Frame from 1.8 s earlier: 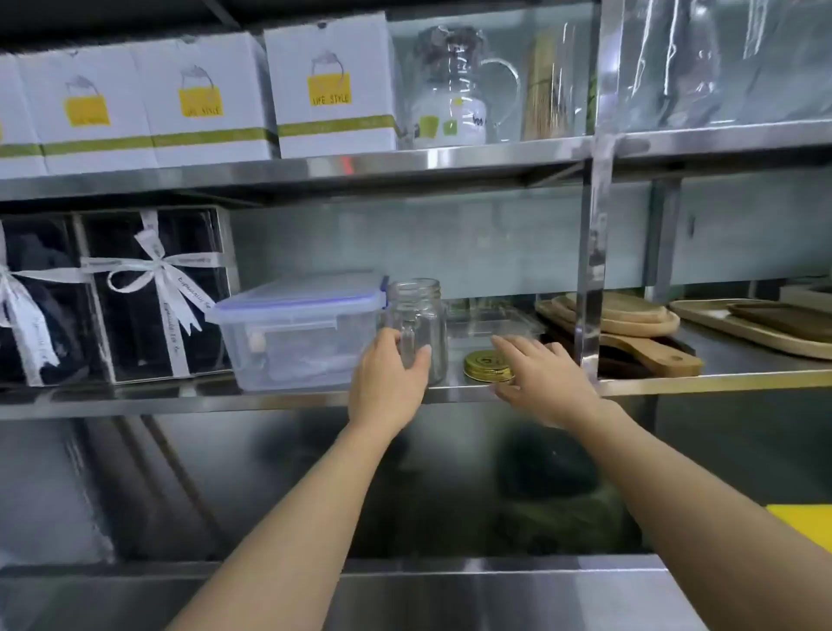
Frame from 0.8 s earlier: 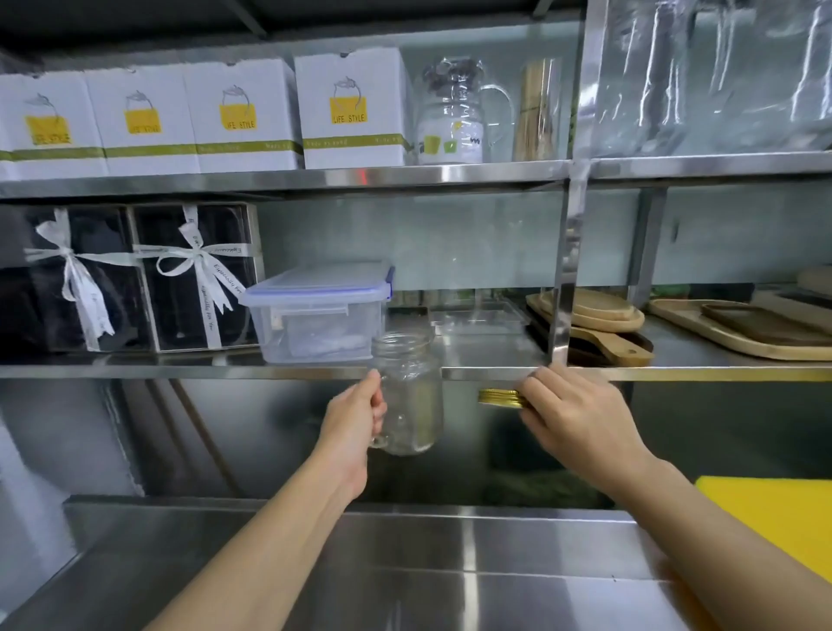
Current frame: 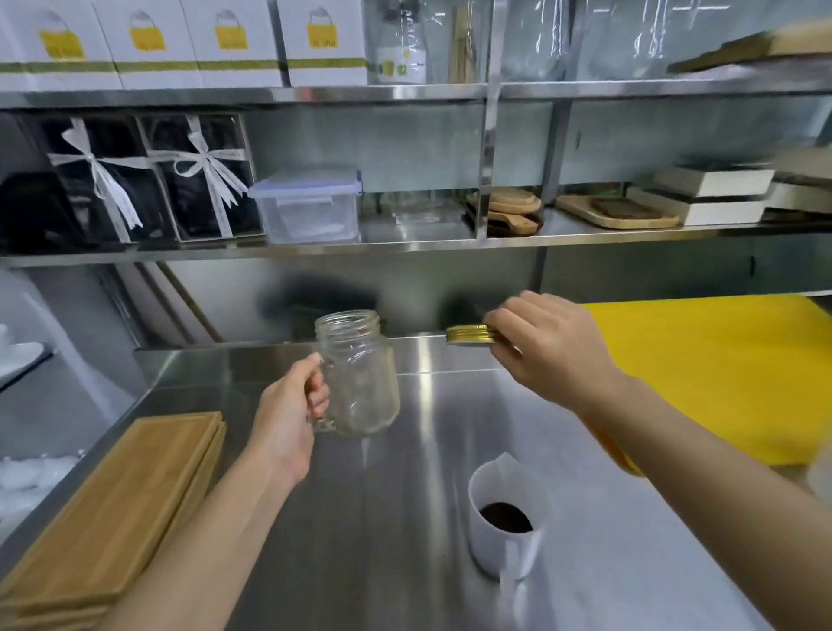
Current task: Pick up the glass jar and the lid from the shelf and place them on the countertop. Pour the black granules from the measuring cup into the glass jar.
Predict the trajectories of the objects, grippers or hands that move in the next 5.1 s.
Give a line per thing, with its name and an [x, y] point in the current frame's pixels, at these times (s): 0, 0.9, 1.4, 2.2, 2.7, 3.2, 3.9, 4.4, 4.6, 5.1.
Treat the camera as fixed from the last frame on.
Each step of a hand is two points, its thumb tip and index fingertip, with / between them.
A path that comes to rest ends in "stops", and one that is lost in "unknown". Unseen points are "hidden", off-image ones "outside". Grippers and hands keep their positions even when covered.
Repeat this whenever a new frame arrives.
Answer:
glass jar with handle: [356, 373] [350, 582] [363, 593] [377, 597] [381, 598] [383, 594] stops
gold metal jar lid: [473, 336] [450, 629] outside outside stops
translucent plastic measuring cup: [508, 518] [508, 518] [508, 518] [508, 518] [502, 520] [495, 530] [466, 488] [426, 492] [416, 490] [406, 497]
left hand: [317, 353]/[314, 383] [323, 569]/[311, 626] [332, 587]/outside [344, 603]/outside [346, 609]/outside [348, 606]/outside [347, 597]/outside stops
right hand: [494, 322]/[498, 327] [493, 626]/outside outside [514, 586]/[522, 574] [486, 557]/[497, 576] [508, 509]/[517, 540] [470, 437]/[466, 445] [406, 445]/[402, 446] [393, 444]/[395, 446] [379, 463]/[381, 463]

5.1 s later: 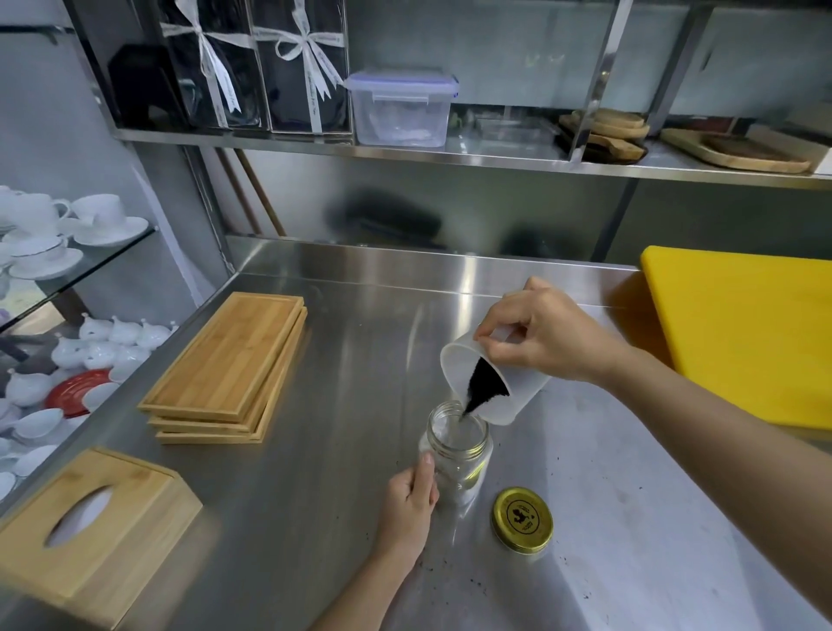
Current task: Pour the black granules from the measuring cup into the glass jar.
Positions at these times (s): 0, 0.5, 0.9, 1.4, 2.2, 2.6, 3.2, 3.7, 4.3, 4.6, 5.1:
translucent plastic measuring cup: [497, 372] [492, 374] [483, 375] [476, 377] [471, 378] stops
right hand: [483, 335]/[481, 337] [473, 342]/[472, 344] [466, 354]/[467, 354] [460, 361]/[469, 364] [462, 368]/[469, 375] [458, 369]/[466, 376] [460, 375]/[472, 383] [464, 374]/[475, 385] [462, 375]/[475, 385] [457, 372]/[476, 386] [453, 383]/[472, 394]

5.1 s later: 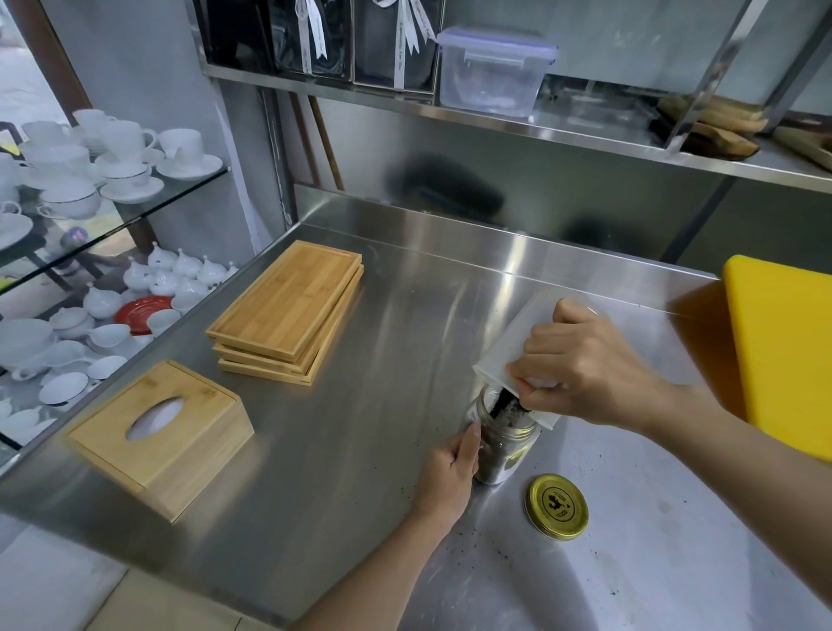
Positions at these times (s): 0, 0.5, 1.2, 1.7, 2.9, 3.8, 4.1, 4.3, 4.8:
translucent plastic measuring cup: [534, 354] [536, 352] [538, 347] [535, 351] [527, 353] [570, 364] [596, 393] [601, 414] [605, 426]
left hand: [474, 425]/[473, 472] [475, 425]/[470, 471] [473, 427]/[477, 471] [476, 425]/[477, 468] [479, 425]/[469, 467] [472, 423]/[464, 465] [472, 424]/[463, 466] [472, 422]/[459, 463] [468, 422]/[466, 472]
right hand: [522, 358]/[540, 373] [522, 355]/[546, 374] [526, 353]/[545, 369] [520, 364]/[540, 380] [514, 379]/[531, 386] [597, 345]/[593, 339] [639, 374]/[628, 363] [649, 398]/[642, 384] [666, 429]/[654, 419]

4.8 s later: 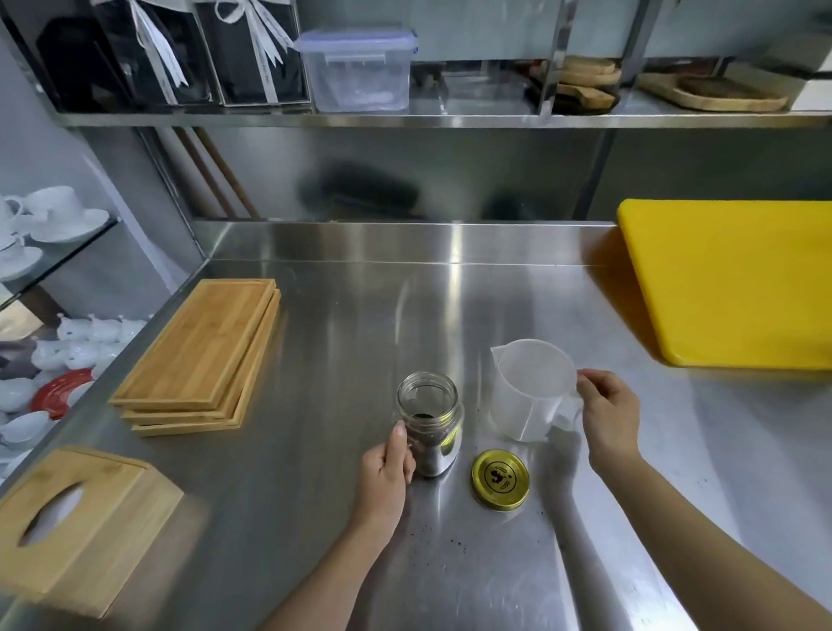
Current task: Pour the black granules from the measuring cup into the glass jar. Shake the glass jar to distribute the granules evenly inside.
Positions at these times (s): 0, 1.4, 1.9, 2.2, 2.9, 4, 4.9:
glass jar with handle: [430, 424] [445, 423] [448, 434] [445, 441] [429, 437] [462, 407] [461, 433]
left hand: [397, 423]/[402, 474] [380, 399]/[400, 392] [391, 395]/[427, 395] [394, 400]/[431, 399] [416, 397]/[456, 411] [409, 367]/[426, 373] [423, 390]/[459, 395]
right hand: [582, 379]/[569, 373] [426, 469]/[453, 395] [424, 483]/[452, 398] [427, 489]/[451, 401] [472, 434]/[450, 376] [490, 360]/[451, 374] [480, 386]/[443, 398]

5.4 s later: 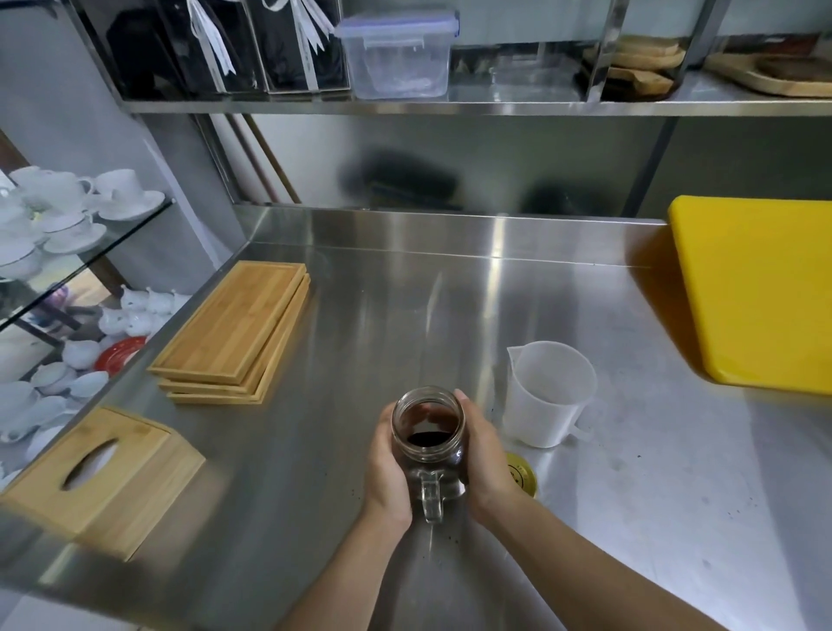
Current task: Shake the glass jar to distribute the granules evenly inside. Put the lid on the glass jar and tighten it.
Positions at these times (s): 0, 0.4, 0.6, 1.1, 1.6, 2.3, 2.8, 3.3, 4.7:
glass jar with handle: [430, 446] [432, 462] [433, 462] [433, 462] [432, 463] [432, 467] [428, 480] [435, 478] [426, 481]
gold metal jar lid: [519, 477] [519, 477] [519, 477] [500, 483] [492, 482] [439, 431] [383, 461] [373, 463] [361, 463]
left hand: [395, 407]/[441, 414] [397, 422]/[426, 428] [396, 424]/[425, 428] [396, 419]/[422, 420] [399, 422]/[419, 420] [402, 422]/[422, 425] [399, 446]/[408, 414] [460, 503]/[418, 419] [463, 498]/[414, 419]
right hand: [452, 391]/[416, 407] [447, 407]/[413, 426] [452, 407]/[425, 429] [482, 525]/[481, 441] [482, 510]/[478, 440] [439, 442]/[442, 376] [429, 470]/[388, 408] [412, 479]/[401, 398] [435, 477]/[382, 417]

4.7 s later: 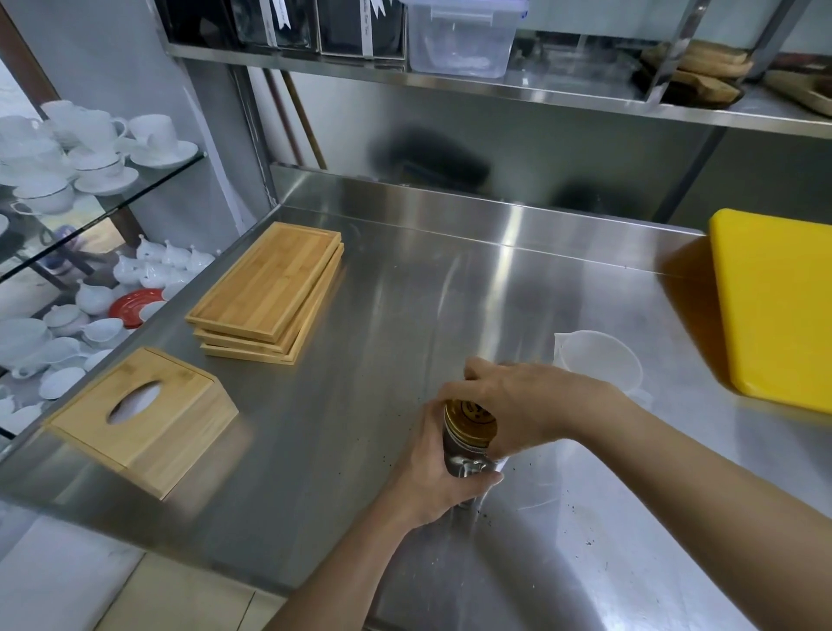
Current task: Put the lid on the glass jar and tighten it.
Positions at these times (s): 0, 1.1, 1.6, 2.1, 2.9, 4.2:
left hand: [506, 473]/[463, 392] [504, 471]/[466, 392] [512, 472]/[466, 392] [513, 470]/[470, 394] [513, 470]/[469, 397] [505, 480]/[478, 415]
right hand: [481, 450]/[430, 388] [488, 459]/[435, 390] [467, 467]/[441, 388] [477, 457]/[429, 396] [456, 443]/[452, 381] [454, 455]/[457, 411]

